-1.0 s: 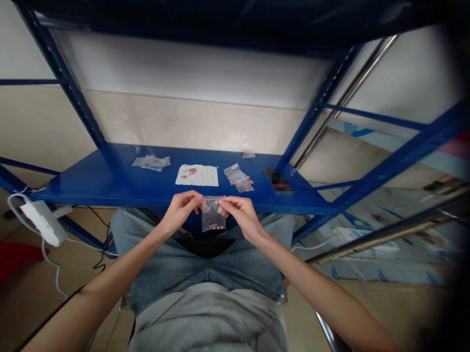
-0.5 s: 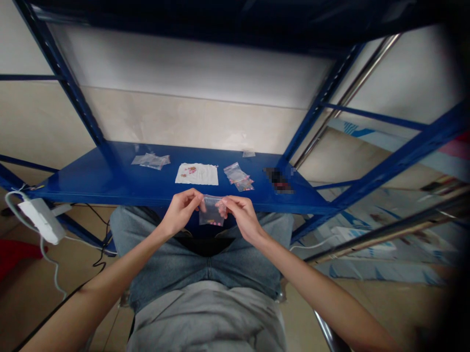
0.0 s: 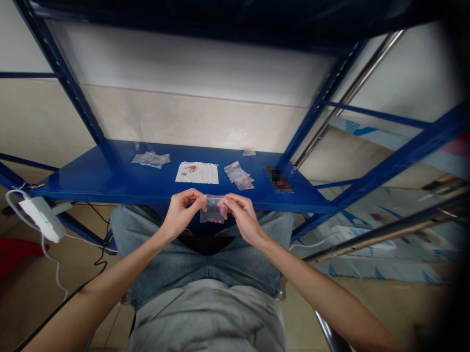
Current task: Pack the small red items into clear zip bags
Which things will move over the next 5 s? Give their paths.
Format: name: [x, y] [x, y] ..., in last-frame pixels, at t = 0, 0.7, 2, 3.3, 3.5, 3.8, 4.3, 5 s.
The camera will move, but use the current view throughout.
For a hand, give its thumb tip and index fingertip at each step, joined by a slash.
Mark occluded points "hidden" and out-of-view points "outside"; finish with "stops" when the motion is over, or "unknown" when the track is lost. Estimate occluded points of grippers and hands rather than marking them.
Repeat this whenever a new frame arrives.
clear zip bag with red items: [212, 209] [211, 218] [215, 218] [248, 162] [237, 167] [236, 168] stops
clear zip bag: [150, 157] [150, 157] [150, 157] [150, 157] [150, 157] [150, 157] [145, 155] [176, 156]
left hand: [207, 196]/[205, 204] [212, 202]/[209, 210] [212, 202]/[210, 210] [216, 217]/[213, 223] [217, 220]/[215, 225] [216, 224]/[204, 228] unknown
right hand: [224, 198]/[219, 206] [221, 204]/[218, 215] [222, 201]/[218, 213] [250, 151]/[248, 157] [244, 155]/[242, 158] [224, 157]/[222, 151] [160, 165]/[155, 158] [196, 162]/[191, 160]

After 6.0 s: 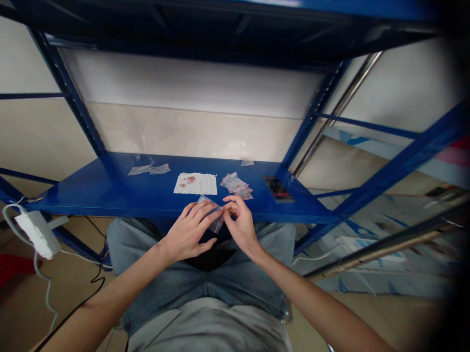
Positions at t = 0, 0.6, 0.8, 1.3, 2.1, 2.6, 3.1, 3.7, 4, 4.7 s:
clear zip bag: [211, 212] [205, 210] [205, 217] [203, 230] [187, 221] [177, 234] [188, 212] [175, 204] [174, 208] [177, 211]
left hand: [211, 235]/[217, 215] [201, 216]/[210, 210] [206, 221]/[212, 218] [206, 229]/[207, 233] [206, 234]/[212, 233] [210, 237]/[212, 235] [205, 232]/[210, 228] [191, 199]/[185, 204] [193, 203]/[188, 206] [198, 210]/[190, 212]
right hand: [223, 209]/[224, 201] [216, 216]/[211, 209] [213, 222]/[204, 218] [210, 228]/[210, 234] [203, 248]/[199, 245] [204, 247]/[203, 249] [202, 239]/[202, 242] [199, 182]/[191, 181] [190, 179]/[189, 181] [189, 179]/[189, 181]

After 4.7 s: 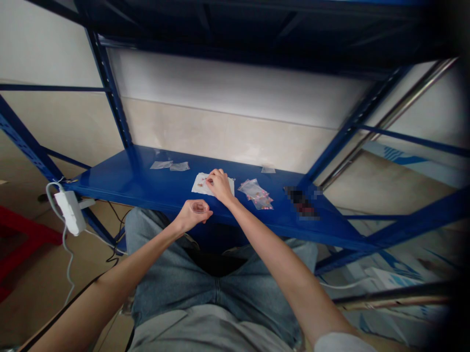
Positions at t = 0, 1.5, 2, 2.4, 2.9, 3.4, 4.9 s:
small red item: hidden hidden [209, 181] [199, 167] [197, 200] hidden hidden
right hand: [208, 180]/[207, 182] [210, 180]/[208, 181] [210, 181]/[209, 181] [202, 170]/[199, 170] [198, 198]/[196, 201] [210, 166]/[206, 167] [215, 179]/[214, 181]

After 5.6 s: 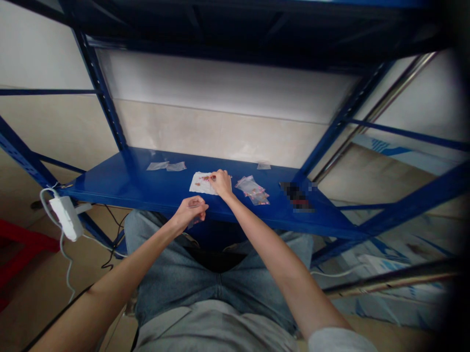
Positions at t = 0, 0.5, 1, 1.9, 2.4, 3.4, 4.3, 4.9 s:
clear zip bag: [194, 214] [194, 214] [193, 218] [196, 216] [195, 216] [196, 215] [196, 217] [202, 224]
small red item: [206, 179] [199, 179] [191, 204] hidden hidden hidden hidden hidden
small red item: hidden hidden hidden [197, 184] [197, 184] [196, 182] [195, 183] [207, 210]
left hand: [211, 205]/[204, 206] [211, 205]/[204, 206] [210, 206]/[204, 210] [207, 203]/[201, 206] [207, 203]/[201, 206] [208, 204]/[202, 207] [209, 206]/[204, 208] [218, 217]/[218, 215]
right hand: [211, 177]/[210, 179] [199, 179]/[200, 179] [192, 202]/[192, 205] [216, 175]/[212, 174] [198, 181]/[199, 182] [198, 182]/[196, 185] [197, 185]/[197, 184] [209, 214]/[203, 214]

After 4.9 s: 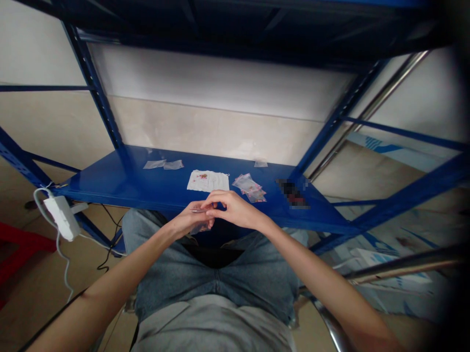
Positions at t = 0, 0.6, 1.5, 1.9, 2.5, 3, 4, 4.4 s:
clear zip bag: [200, 222] [218, 206] [226, 208] [222, 212] [224, 218] [225, 224] [225, 235] [223, 238]
left hand: [215, 214]/[215, 213] [225, 228]/[227, 223] [225, 224]/[221, 223] [225, 228]/[225, 221] [226, 230]/[227, 230] [218, 206]/[215, 214] [225, 217]/[220, 223] [223, 217]/[218, 226]
right hand: [206, 212]/[200, 211] [225, 213]/[224, 205] [225, 215]/[223, 223] [224, 217]/[219, 213] [230, 209]/[227, 217] [233, 208]/[229, 223] [227, 215]/[224, 231] [226, 217]/[220, 231]

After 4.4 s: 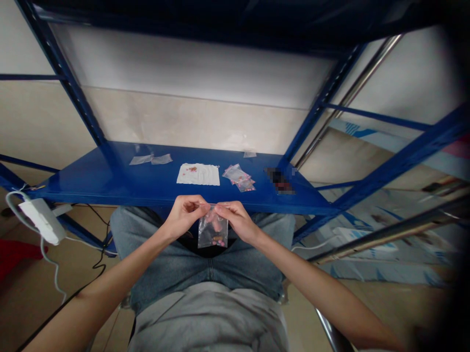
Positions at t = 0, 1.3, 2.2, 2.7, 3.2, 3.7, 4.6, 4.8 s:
clear zip bag: [213, 227] [208, 222] [208, 239] [213, 221] [247, 166] [236, 170] stops
clear zip bag: [162, 158] [162, 158] [162, 158] [162, 158] [162, 158] [162, 158] [170, 139] [186, 131]
left hand: [212, 207]/[208, 216] [211, 204]/[208, 213] [216, 210]/[210, 220] [211, 205]/[205, 214] [206, 199]/[202, 209] [214, 206]/[205, 214] [212, 229]/[206, 233] [212, 219]/[205, 226]
right hand: [215, 206]/[210, 221] [216, 204]/[213, 215] [206, 222]/[208, 233] [213, 207]/[213, 215] [245, 158]/[245, 159] [232, 162]/[224, 151] [182, 146]/[177, 141] [203, 139]/[196, 133]

